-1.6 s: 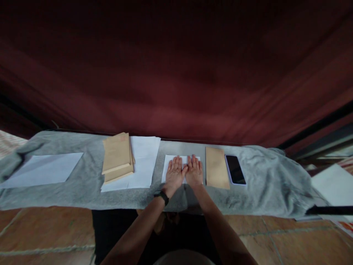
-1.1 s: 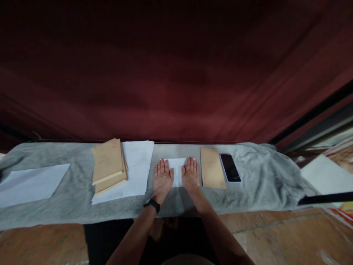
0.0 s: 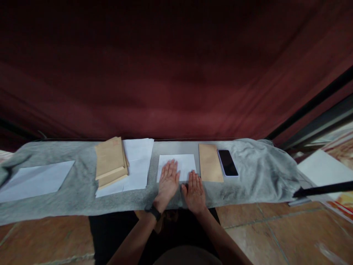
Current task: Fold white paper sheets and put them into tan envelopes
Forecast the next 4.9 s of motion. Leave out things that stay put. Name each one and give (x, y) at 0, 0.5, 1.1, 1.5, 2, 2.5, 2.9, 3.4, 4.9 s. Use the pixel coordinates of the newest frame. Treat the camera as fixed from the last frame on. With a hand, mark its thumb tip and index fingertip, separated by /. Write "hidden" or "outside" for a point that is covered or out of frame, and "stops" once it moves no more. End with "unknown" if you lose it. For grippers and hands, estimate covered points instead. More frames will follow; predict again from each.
folded white paper sheet: (177, 168) (177, 167) (177, 167) (177, 168) (176, 166) (182, 177) (180, 169) (181, 179) (176, 170)
left hand: (177, 174)/(176, 163) (172, 179)/(168, 168) (174, 168)/(175, 159) (163, 170)/(158, 162) (162, 170)/(163, 169) (169, 188)/(175, 184) (166, 168)/(172, 164) (172, 198)/(177, 196) (178, 183)/(176, 171)
right hand: (184, 186)/(190, 174) (184, 187)/(190, 174) (179, 166)/(179, 158) (182, 164)/(186, 155) (184, 164)/(186, 156) (197, 158)/(195, 152) (198, 160)/(195, 156) (189, 169)/(186, 163) (177, 182)/(177, 171)

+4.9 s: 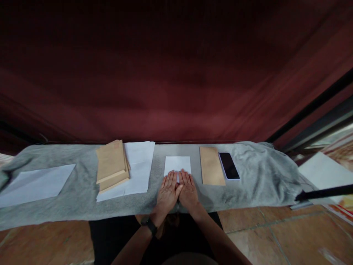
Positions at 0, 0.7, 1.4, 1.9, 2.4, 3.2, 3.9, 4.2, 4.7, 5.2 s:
left hand: (180, 186)/(177, 174) (173, 188)/(171, 176) (173, 199)/(173, 184) (163, 197)/(175, 187) (168, 192)/(172, 189) (164, 174)/(162, 166) (175, 176)/(175, 166) (172, 175)/(168, 165) (170, 174)/(165, 165) (178, 177)/(175, 167)
right hand: (178, 185)/(178, 174) (187, 191)/(189, 179) (189, 198)/(191, 184) (188, 200)/(188, 187) (192, 193)/(188, 184) (189, 174)/(190, 175) (175, 176)/(176, 167) (180, 175)/(184, 165) (177, 178)/(180, 168) (183, 183)/(185, 171)

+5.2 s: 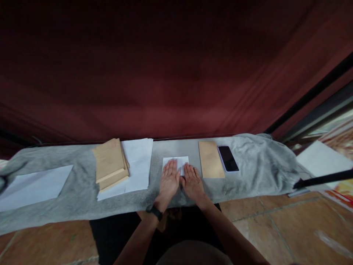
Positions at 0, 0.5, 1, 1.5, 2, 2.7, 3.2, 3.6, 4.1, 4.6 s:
left hand: (177, 172)/(175, 162) (171, 173)/(167, 163) (171, 173)/(167, 163) (173, 173)/(167, 163) (177, 169)/(175, 160) (168, 171)/(163, 161) (181, 174)/(179, 164) (171, 175)/(168, 164) (176, 172)/(173, 163) (181, 165)/(181, 157)
right hand: (183, 178)/(184, 166) (182, 176)/(184, 166) (177, 167)/(180, 158) (180, 176)/(180, 165) (181, 181)/(182, 169) (184, 174)/(186, 164) (185, 175)/(186, 164) (179, 177)/(179, 166) (184, 179)/(185, 168) (183, 178)/(185, 168)

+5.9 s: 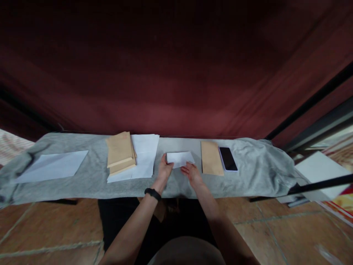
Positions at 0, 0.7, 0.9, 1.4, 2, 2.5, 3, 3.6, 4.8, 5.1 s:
left hand: (173, 164)/(169, 153) (182, 164)/(181, 158) (182, 167)/(180, 158) (177, 166)/(174, 157) (179, 170)/(180, 162) (171, 168)/(174, 163) (186, 164)/(183, 156) (176, 165)/(173, 156) (184, 173)/(186, 163) (181, 169)/(182, 160)
right hand: (187, 161)/(183, 163) (183, 173)/(183, 163) (187, 171)/(186, 163) (180, 164)/(183, 156) (186, 166)/(188, 157) (186, 166)/(188, 157) (188, 167)/(188, 157) (180, 166)/(182, 157) (186, 170)/(188, 161) (187, 176)/(186, 166)

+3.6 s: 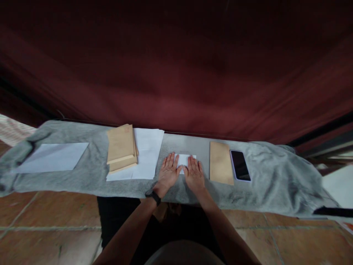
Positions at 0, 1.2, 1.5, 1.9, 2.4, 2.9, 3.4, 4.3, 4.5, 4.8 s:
left hand: (180, 167)/(177, 156) (188, 177)/(192, 166) (185, 172)/(188, 162) (192, 168)/(192, 158) (179, 166)/(179, 154) (186, 186)/(189, 174) (186, 185)/(189, 174) (185, 189)/(185, 176) stops
right hand: (185, 168)/(188, 158) (191, 174)/(194, 163) (192, 181)/(192, 169) (193, 183)/(193, 173) (195, 183)/(193, 173) (189, 181)/(185, 171) (187, 164)/(187, 155) (176, 164)/(173, 156) (179, 159)/(178, 151) (186, 164)/(186, 154)

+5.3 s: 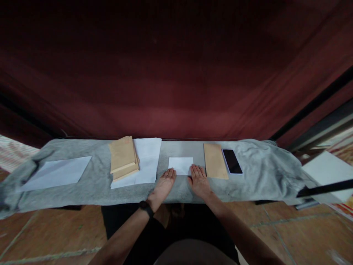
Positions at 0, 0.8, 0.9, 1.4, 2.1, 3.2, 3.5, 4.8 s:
folded white paper sheet: (180, 166) (183, 159) (185, 162) (180, 166) stops
left hand: (170, 179)/(176, 172) (176, 169)/(172, 165) (179, 173)/(174, 166) (168, 171)/(171, 162) (179, 175)/(174, 165) (177, 173)/(176, 162) (178, 172)/(173, 163) (180, 183)/(177, 171)
right hand: (189, 178)/(191, 168) (187, 161)/(184, 163) (187, 165)/(184, 167) (185, 173)/(182, 166) (187, 166)/(189, 157) (180, 171)/(182, 163) (184, 172)/(187, 162) (184, 182)/(185, 170)

